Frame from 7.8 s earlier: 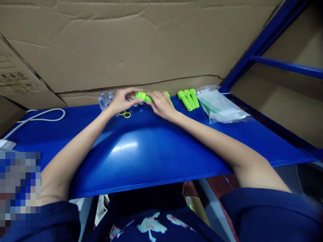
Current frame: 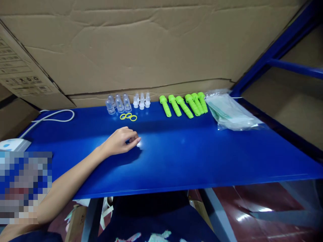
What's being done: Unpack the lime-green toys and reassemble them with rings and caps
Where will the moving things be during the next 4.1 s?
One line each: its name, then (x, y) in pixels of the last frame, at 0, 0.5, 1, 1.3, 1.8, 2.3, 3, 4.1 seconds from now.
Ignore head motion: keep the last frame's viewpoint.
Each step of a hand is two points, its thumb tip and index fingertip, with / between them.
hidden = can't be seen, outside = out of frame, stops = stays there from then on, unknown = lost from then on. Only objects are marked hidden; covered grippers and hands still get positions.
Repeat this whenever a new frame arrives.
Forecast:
lime-green toy handle: (192, 105) (192, 105) (192, 105) (192, 106) (158, 107) (151, 116) stops
left hand: (141, 139)/(134, 145) (141, 139)/(133, 144) (141, 134)/(136, 138) (147, 127)/(141, 131) (151, 110)/(147, 94) (148, 120)/(153, 110) (144, 120)/(151, 109) (143, 116)/(140, 116)

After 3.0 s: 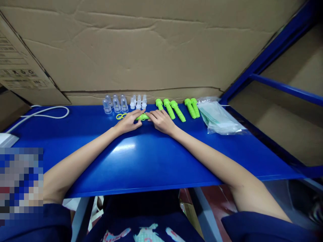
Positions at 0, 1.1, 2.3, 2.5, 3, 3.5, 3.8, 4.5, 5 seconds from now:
lime-green toy handle: (146, 117) (147, 115) (148, 109) (149, 109) (148, 109) (158, 93) (184, 95) (183, 110) (183, 110)
lime-green toy handle: (190, 108) (190, 108) (190, 108) (190, 108) (190, 108) (190, 108) (191, 108) (191, 107) (188, 98)
yellow plastic ring: hidden hidden (137, 107) (138, 107) (135, 106) (124, 100) (126, 116) stops
left hand: (139, 120)/(147, 110) (138, 116)/(136, 116) (136, 111)/(134, 114) (136, 110)/(135, 112) (134, 109)/(133, 110) (121, 106)/(120, 109) (123, 119)/(122, 122) (124, 120)/(120, 124) (125, 118)/(123, 122)
right hand: (148, 119)/(145, 113) (148, 120)/(147, 113) (155, 114)/(150, 109) (158, 114)/(151, 111) (156, 114)/(145, 112) (161, 102)/(160, 89) (184, 101)/(184, 93) (190, 107)/(196, 106) (185, 102)/(189, 102)

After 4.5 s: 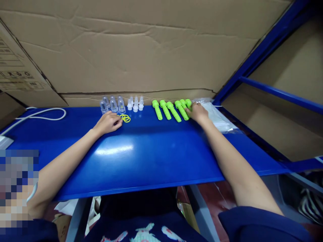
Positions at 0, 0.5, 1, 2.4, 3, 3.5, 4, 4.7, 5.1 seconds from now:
lime-green toy handle: (186, 108) (183, 100) (141, 120) (142, 119) (142, 119) (142, 118) (147, 116) (145, 118) (143, 120)
left hand: (122, 120)/(118, 125) (123, 118)/(120, 123) (142, 123)/(143, 119) (87, 138)/(86, 117) unknown
right hand: (185, 108)/(191, 107) (181, 103)/(184, 103) (150, 122)/(148, 118) (149, 121)/(147, 117) (148, 121)/(147, 118) (148, 121)/(147, 116) (153, 117)/(151, 115) (149, 121)/(149, 117) (145, 125)/(144, 119)

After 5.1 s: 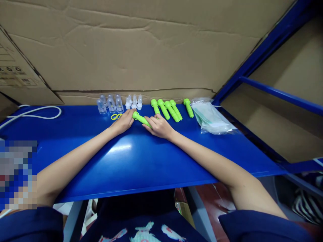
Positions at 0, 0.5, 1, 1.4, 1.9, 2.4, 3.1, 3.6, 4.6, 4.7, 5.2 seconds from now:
lime-green toy handle: (142, 120) (141, 116) (139, 115) (142, 112) (171, 98) (180, 108) stops
lime-green toy handle: (189, 108) (189, 108) (189, 108) (189, 108) (189, 108) (189, 108) (173, 97) (140, 119) (140, 118) (139, 118) (148, 107)
yellow plastic ring: hidden hidden (130, 110) (131, 108) (122, 113) (123, 118) hidden hidden hidden hidden hidden
yellow plastic ring: hidden hidden hidden hidden hidden hidden hidden hidden (131, 114) (130, 115) (113, 105)
left hand: (133, 118)/(137, 111) (132, 115)/(131, 118) (129, 113)/(127, 117) (130, 112)/(128, 115) (117, 115)/(115, 118) (123, 115)/(116, 121) (129, 115)/(129, 112) (137, 125)/(140, 116) (130, 118)/(129, 122) (130, 118)/(128, 123) (110, 107)/(107, 113)
right hand: (143, 125)/(143, 119) (144, 124)/(142, 117) (145, 123)/(142, 115) (150, 120)/(146, 111) (176, 99)/(175, 97) (180, 110)/(183, 108) (177, 104)/(176, 103) (151, 121)/(147, 120) (143, 126)/(141, 122) (142, 125)/(140, 123) (158, 114)/(153, 111)

